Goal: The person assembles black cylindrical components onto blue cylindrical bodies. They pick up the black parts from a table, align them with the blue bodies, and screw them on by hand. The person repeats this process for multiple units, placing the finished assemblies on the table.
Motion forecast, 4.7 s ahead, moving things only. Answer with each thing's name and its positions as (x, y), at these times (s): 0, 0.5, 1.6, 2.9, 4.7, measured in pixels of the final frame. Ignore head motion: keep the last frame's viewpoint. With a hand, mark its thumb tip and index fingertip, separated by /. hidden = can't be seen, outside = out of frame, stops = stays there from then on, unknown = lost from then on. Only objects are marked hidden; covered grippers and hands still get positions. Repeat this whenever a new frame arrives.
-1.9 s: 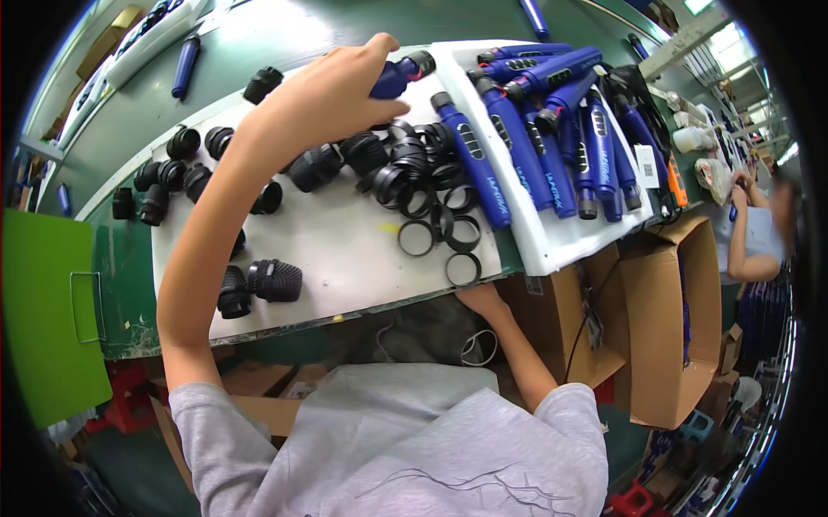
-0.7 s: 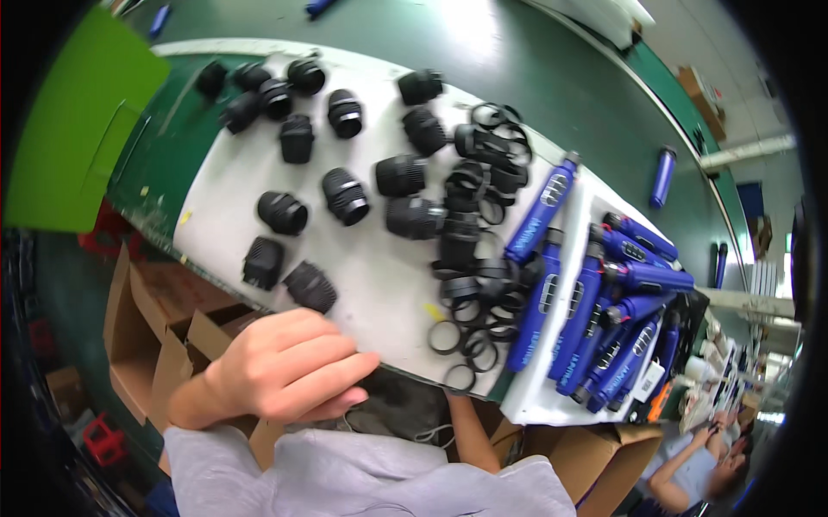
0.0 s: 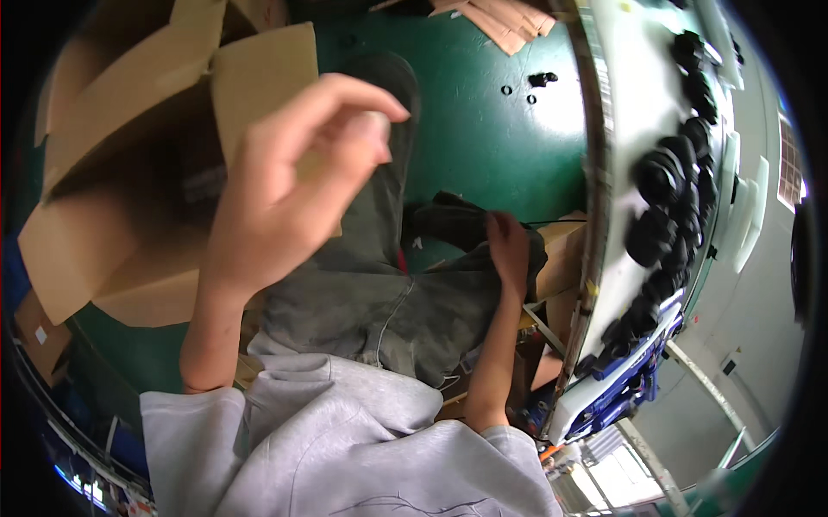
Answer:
black mesh microphone head: (537, 80) (537, 80) (544, 79) (536, 135) (522, 120)
black mesh microphone head: (550, 78) (550, 78) hidden (547, 86) (518, 83)
left hand: (380, 121)/(398, 113) (403, 171)/(390, 157) (356, 210)/(354, 214) (367, 219)/(365, 225) (389, 190)/(390, 202)
right hand: (491, 216)/(492, 212) (468, 171)/(470, 176) (544, 89)/(560, 83) (544, 96)/(557, 89) (523, 109)/(519, 95)

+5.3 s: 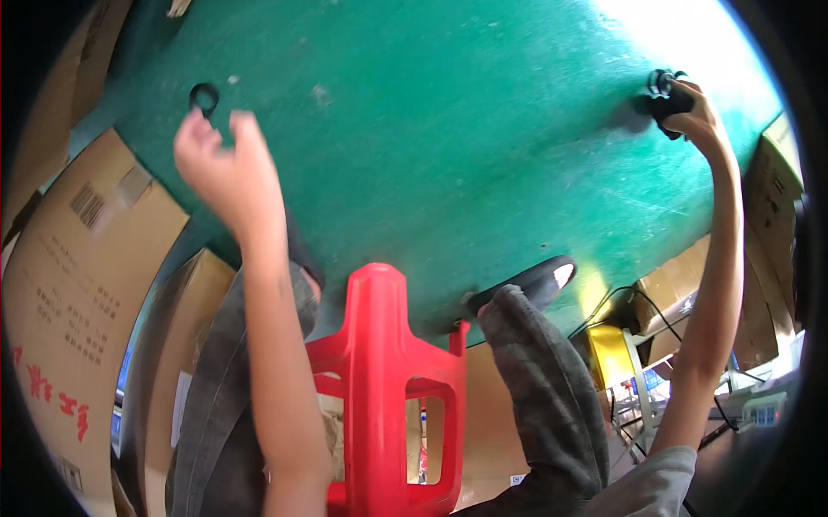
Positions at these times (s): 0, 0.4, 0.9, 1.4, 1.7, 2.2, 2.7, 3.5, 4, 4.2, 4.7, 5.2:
black mesh microphone head: (661, 111) (639, 160) (473, 295) (381, 478) outside outside hidden hidden hidden hidden hidden hidden
black mesh microphone head: (678, 106) (667, 171) (509, 334) outside outside outside hidden hidden hidden hidden hidden hidden
black plastic ring: (660, 83) (653, 131) (468, 272) (335, 472) outside outside hidden hidden hidden hidden hidden hidden
black plastic ring: (677, 79) (666, 127) (467, 269) outside outside hidden hidden hidden hidden hidden hidden hidden
black plastic ring: (203, 98) (191, 105) (364, 261) (336, 502) outside hidden hidden hidden hidden hidden hidden hidden
left hand: (238, 115)/(199, 116) (208, 94)/(190, 106) (337, 252)/(382, 249) (238, 466)/(330, 467) outside unknown
right hand: (670, 120)/(671, 81) (641, 184)/(657, 131) (459, 363)/(471, 280) outside/(335, 486) outside outside unknown

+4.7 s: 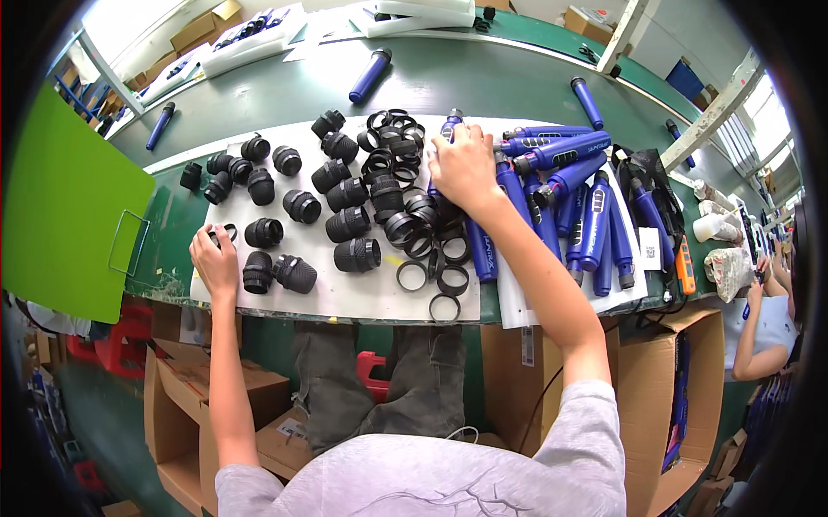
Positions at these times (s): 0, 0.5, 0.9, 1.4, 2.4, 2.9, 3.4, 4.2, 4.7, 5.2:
blue microphone body: (446, 145) (439, 141) (455, 127) (455, 128) (431, 141) (354, 173) (302, 151) (300, 154) (312, 161) (326, 154)
left hand: (217, 227)/(209, 227) (216, 228)/(210, 229) (217, 229)/(209, 230) (217, 228)/(210, 229) (215, 215)/(210, 197) (364, 151)/(379, 160) (293, 124)/(311, 133) (291, 109)/(315, 124) (333, 125)/(339, 143) (355, 155)/(341, 146)
right hand: (428, 154)/(434, 141) (423, 164)/(430, 136) (440, 140)/(448, 118) (441, 140)/(447, 118) (426, 174)/(423, 144) (387, 219)/(366, 178) (367, 301)/(350, 280) (392, 238)/(373, 233) (435, 196)/(442, 175) (447, 181)/(446, 175)

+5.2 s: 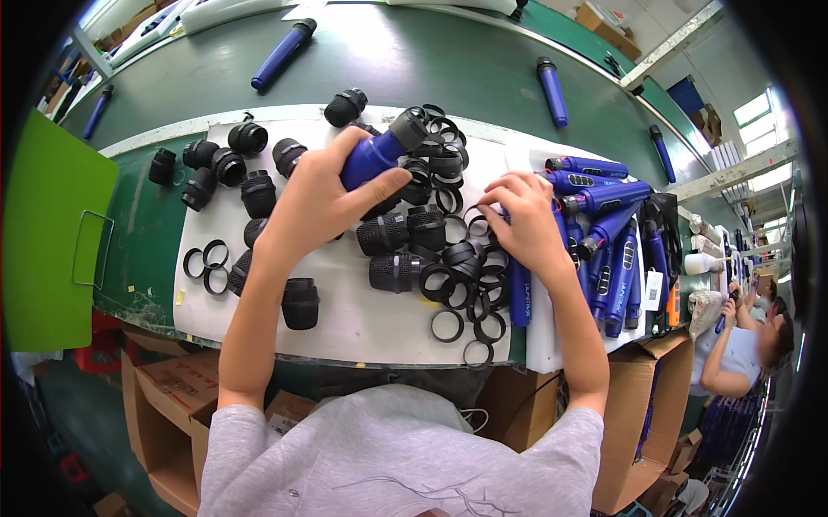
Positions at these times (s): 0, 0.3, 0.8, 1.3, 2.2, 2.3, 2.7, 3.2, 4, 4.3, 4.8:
blue microphone body: (358, 168) (377, 206) (391, 205) (372, 184) (389, 209) (386, 209) (386, 227) (372, 207) (378, 218) (379, 220) (379, 227)
black plastic ring: (489, 216) (488, 198) (434, 196) (389, 172) (430, 205) (427, 205) (438, 227) (427, 197) (432, 211) (433, 211) (439, 222)
black mesh microphone head: (426, 229) (426, 229) (428, 229) (430, 229) (503, 197) (498, 203) (488, 226) (464, 190) (463, 207) (464, 207) (470, 220)
left hand: (402, 179)/(376, 157) (418, 232)/(407, 182) (434, 231)/(438, 160) (417, 198)/(405, 144) (427, 234)/(424, 181) (423, 234)/(420, 184) (436, 251)/(430, 201) (424, 229)/(420, 179) (422, 239)/(424, 189) (423, 238)/(424, 188) (428, 247)/(429, 197)
right hand: (486, 207)/(487, 201) (491, 192)/(486, 183) (482, 231)/(463, 183) (429, 254)/(431, 206) (509, 204)/(496, 163) (505, 207)/(491, 166) (477, 233)/(473, 198) (467, 212)/(469, 162) (465, 225)/(465, 180) (465, 221)/(467, 181) (462, 219)/(474, 208)

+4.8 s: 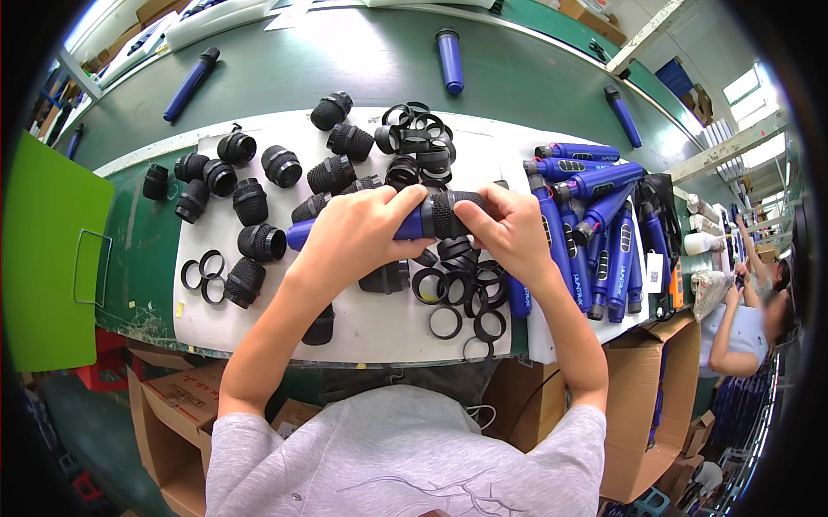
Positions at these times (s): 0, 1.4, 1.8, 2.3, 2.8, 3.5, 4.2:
blue microphone body: (369, 226) (372, 231) (370, 233) (376, 236) (375, 240) (376, 239) (389, 245)
black plastic ring: (427, 216) (433, 218) (432, 221) (436, 222) (436, 225) (438, 224) (438, 231)
left hand: (419, 243)/(417, 192) (425, 246)/(422, 197) (422, 249)/(419, 201) (424, 247)/(420, 200) (426, 251)/(422, 200) (428, 254)/(421, 204) (438, 263)/(427, 210)
right hand: (450, 212)/(464, 201) (467, 218)/(463, 190) (461, 207)/(457, 210) (463, 234)/(459, 193) (477, 227)/(464, 189) (463, 216)/(462, 208) (468, 230)/(465, 197)

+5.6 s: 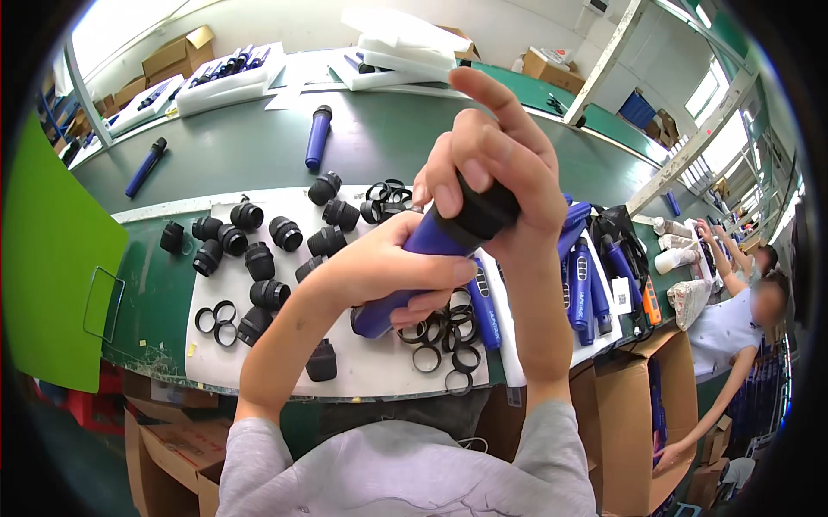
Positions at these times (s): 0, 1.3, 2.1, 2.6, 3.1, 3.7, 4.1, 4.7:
blue microphone body: (411, 265) (411, 225) (412, 221) (409, 216) (386, 202) (392, 199) (390, 201) (385, 225)
black plastic ring: (453, 229) (447, 196) (446, 190) (442, 187) (422, 169) (425, 168) (426, 169) (433, 197)
black mesh microphone head: (479, 207) (466, 175) (464, 173) (459, 171) (446, 144) (450, 144) (448, 143) (457, 168)
left hand: (474, 276)/(446, 286) (447, 231)/(432, 212) (438, 229)/(420, 209) (431, 218)/(406, 203) (423, 205)/(403, 194) (419, 201)/(394, 190) (424, 206)/(405, 196) (435, 242)/(417, 239)
right hand: (493, 144)/(450, 82) (484, 120)/(465, 100) (487, 121)/(467, 108) (477, 120)/(450, 109) (443, 142)/(444, 102) (438, 158)/(442, 113) (445, 169)/(438, 112) (476, 188)/(439, 117)

